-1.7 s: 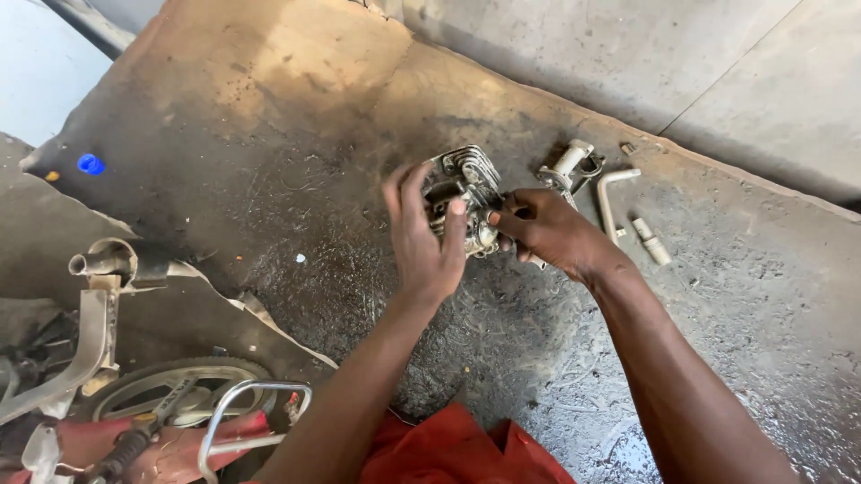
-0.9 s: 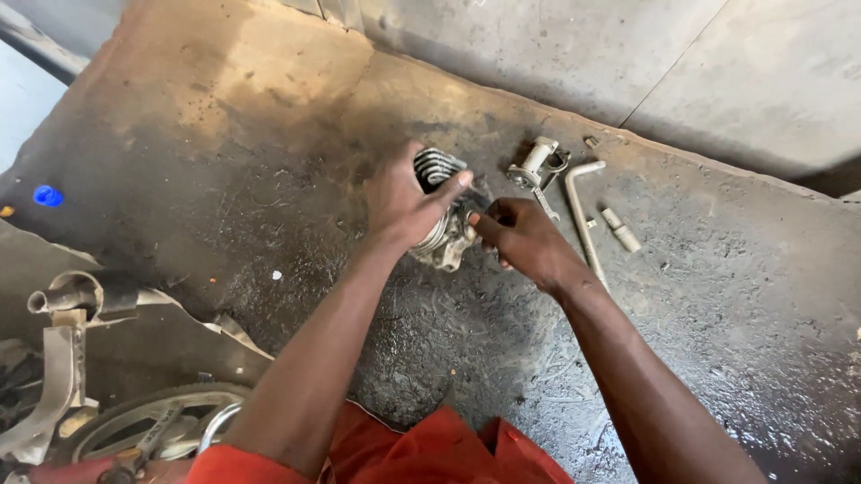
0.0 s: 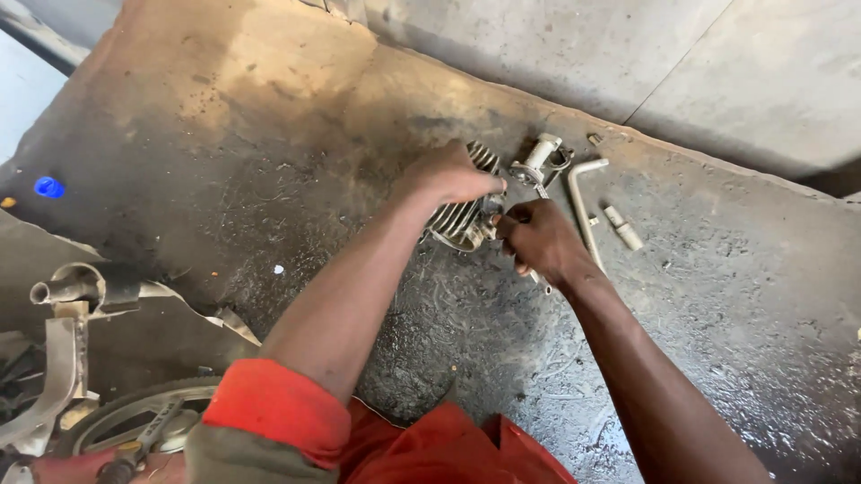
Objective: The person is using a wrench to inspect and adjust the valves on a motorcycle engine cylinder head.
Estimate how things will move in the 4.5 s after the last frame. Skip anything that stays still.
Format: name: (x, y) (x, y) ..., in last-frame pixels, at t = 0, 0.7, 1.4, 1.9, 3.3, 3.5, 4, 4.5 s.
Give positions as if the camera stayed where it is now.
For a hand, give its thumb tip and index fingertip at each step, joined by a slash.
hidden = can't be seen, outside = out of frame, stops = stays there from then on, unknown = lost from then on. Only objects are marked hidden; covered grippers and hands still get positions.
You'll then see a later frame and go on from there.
small silver ring wrench: (522, 257) (487, 255) (521, 254) (504, 272) (500, 267) (482, 261) (521, 242) (491, 262)
left hand: (513, 187)/(463, 161) (495, 172)/(461, 155) (506, 175)/(467, 159) (499, 170)/(458, 131) (517, 177)/(472, 155) stops
right hand: (494, 226)/(494, 242) (500, 212)/(491, 224) (502, 220)/(498, 238) (499, 220)/(495, 250) (502, 221)/(489, 235) (499, 216)/(481, 230) (503, 221)/(505, 220) (500, 214)/(488, 231)

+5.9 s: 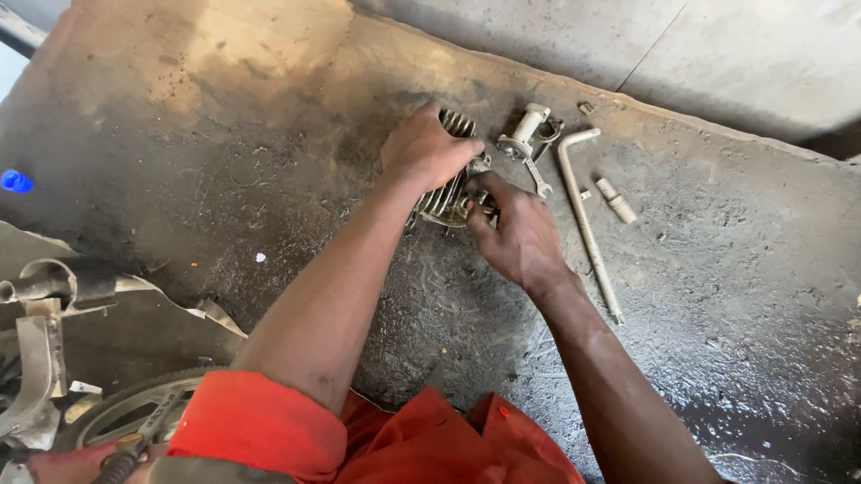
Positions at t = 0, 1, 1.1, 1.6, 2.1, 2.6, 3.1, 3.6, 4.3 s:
small silver ring wrench: (486, 211) (479, 205) (483, 204) (508, 202) (481, 242) (468, 224) (494, 241) (480, 240) (467, 233)
left hand: (494, 143)/(450, 128) (491, 147)/(452, 130) (492, 147)/(453, 130) (490, 146)/(451, 129) (491, 145)/(455, 131) (487, 148)/(453, 137) (480, 148)/(437, 105) (479, 152)/(444, 113) (477, 150)/(450, 129)
right hand: (471, 217)/(463, 197) (464, 200)/(463, 191) (464, 200)/(464, 194) (500, 226)/(488, 205) (491, 192)/(475, 209) (484, 186)/(470, 196) (488, 193)/(480, 214) (484, 189)/(474, 204) (487, 189)/(474, 197)

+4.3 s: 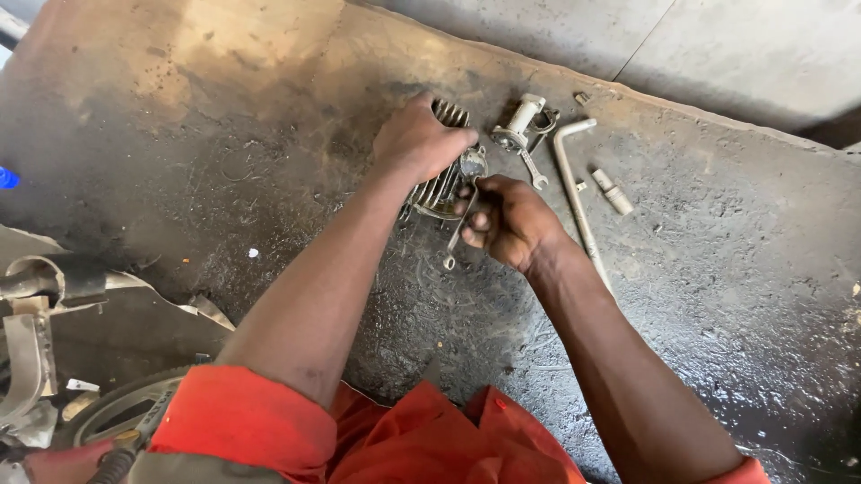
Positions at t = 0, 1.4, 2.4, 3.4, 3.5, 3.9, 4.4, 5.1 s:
small silver ring wrench: (461, 225) (500, 207) (510, 205) (503, 212) (484, 234) (470, 223) (509, 224) (494, 183)
left hand: (471, 141)/(443, 120) (488, 136)/(448, 119) (487, 136)/(442, 115) (483, 134)/(446, 118) (484, 134)/(448, 122) (470, 138)/(433, 97) (470, 137)/(430, 91) (474, 136)/(431, 90)
right hand: (481, 180)/(468, 188) (470, 187)/(482, 186) (489, 178)/(496, 197) (494, 171)/(491, 195) (481, 184)/(473, 205) (479, 179)/(472, 190) (498, 176)/(496, 211) (488, 180)/(481, 196)

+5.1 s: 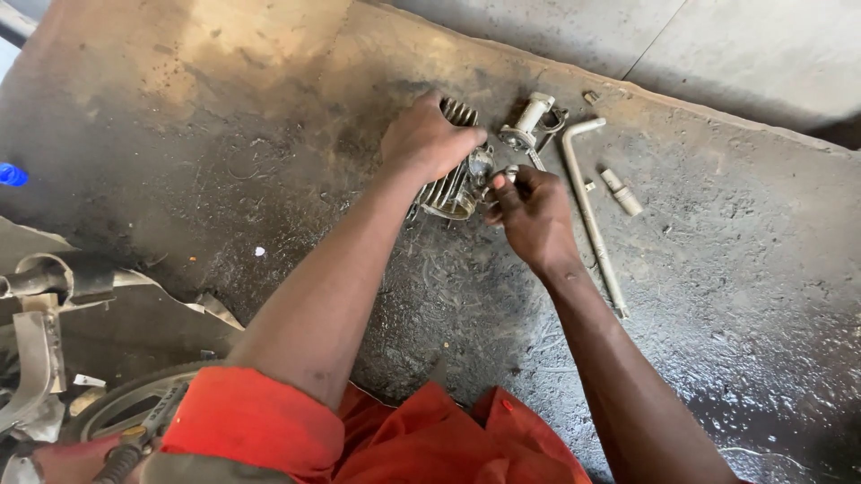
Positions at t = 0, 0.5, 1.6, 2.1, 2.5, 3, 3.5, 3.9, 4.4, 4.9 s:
small silver ring wrench: (503, 186) (472, 220) (467, 228) (463, 215) (519, 223) (473, 220) (467, 211) (507, 181) (466, 216) (508, 222)
left hand: (483, 137)/(439, 91) (481, 143)/(449, 117) (490, 139)/(451, 118) (488, 140)/(455, 124) (490, 139)/(451, 118) (491, 137)/(455, 123) (487, 139)/(454, 126) (477, 143)/(438, 100) (481, 140)/(450, 121) (479, 140)/(439, 93)
right hand: (497, 182)/(489, 198) (489, 178)/(474, 190) (482, 182)/(467, 197) (484, 182)/(473, 189) (498, 183)/(499, 203) (489, 183)/(477, 190) (487, 180)/(477, 183) (503, 170)/(497, 191) (484, 183)/(471, 189) (485, 183)/(486, 216)

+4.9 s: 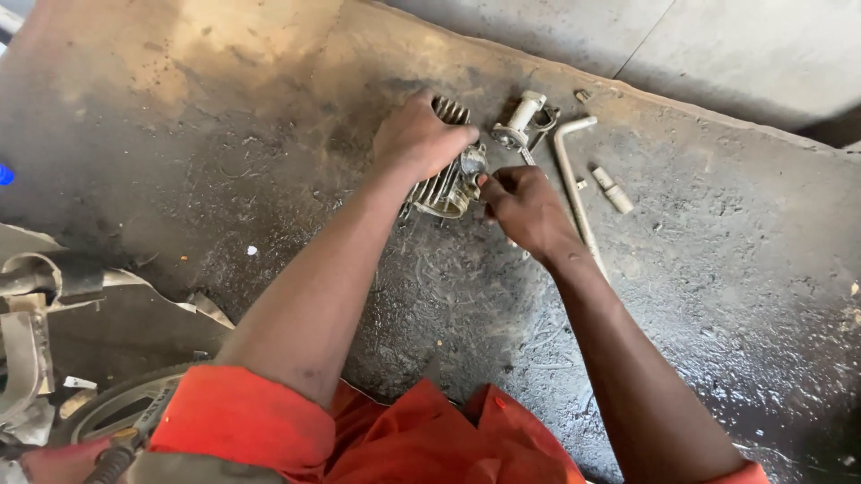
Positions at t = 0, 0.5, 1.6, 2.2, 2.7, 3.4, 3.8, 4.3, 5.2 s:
small silver ring wrench: (502, 219) (446, 212) (452, 218) (489, 190) (462, 225) (502, 220) (469, 228) (465, 219) (452, 217)
left hand: (473, 137)/(433, 91) (475, 137)/(436, 95) (483, 135)/(451, 118) (482, 136)/(451, 120) (472, 136)/(431, 89) stops
right hand: (479, 180)/(481, 213) (476, 180)/(471, 181) (476, 178)/(463, 191) (469, 176)/(479, 189) (480, 180)/(466, 191) (480, 177)/(474, 202) (482, 176)/(463, 190) (484, 172)/(473, 183) (474, 172)/(462, 177)

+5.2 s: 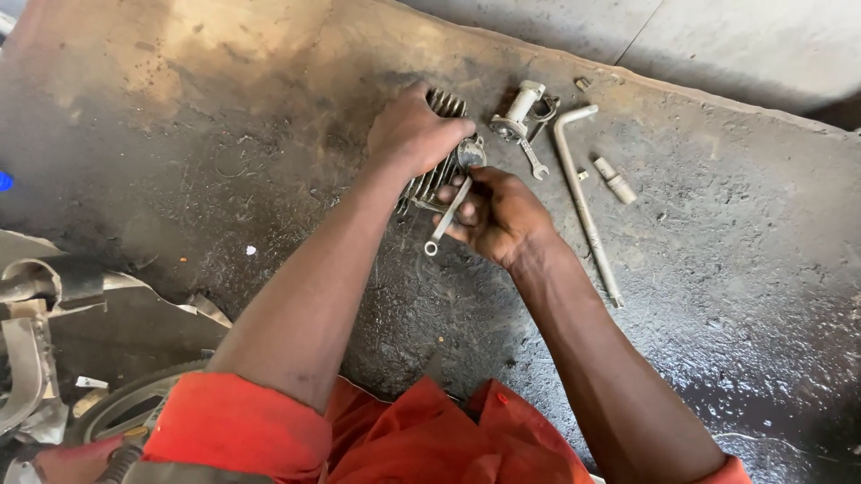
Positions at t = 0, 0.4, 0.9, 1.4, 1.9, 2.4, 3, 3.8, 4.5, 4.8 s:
small silver ring wrench: (451, 215) (485, 223) (461, 209) (456, 210) (481, 189) (452, 207) (475, 224) (486, 221) (486, 218) (455, 225)
left hand: (470, 132)/(427, 85) (470, 130)/(426, 85) (469, 131)/(425, 84) (468, 134)/(433, 95) (469, 130)/(427, 80) (469, 131)/(425, 83) (485, 126)/(442, 108) (486, 127)/(444, 102) (479, 129)/(448, 112) (481, 129)/(450, 112)
right hand: (471, 169)/(460, 175) (470, 180)/(466, 211) (477, 172)/(470, 176) (475, 173)/(467, 176) (471, 179)/(471, 199) (474, 172)/(465, 177) (476, 173)/(462, 196) (475, 179)/(465, 205) (464, 180)/(462, 207) (472, 172)/(454, 191)

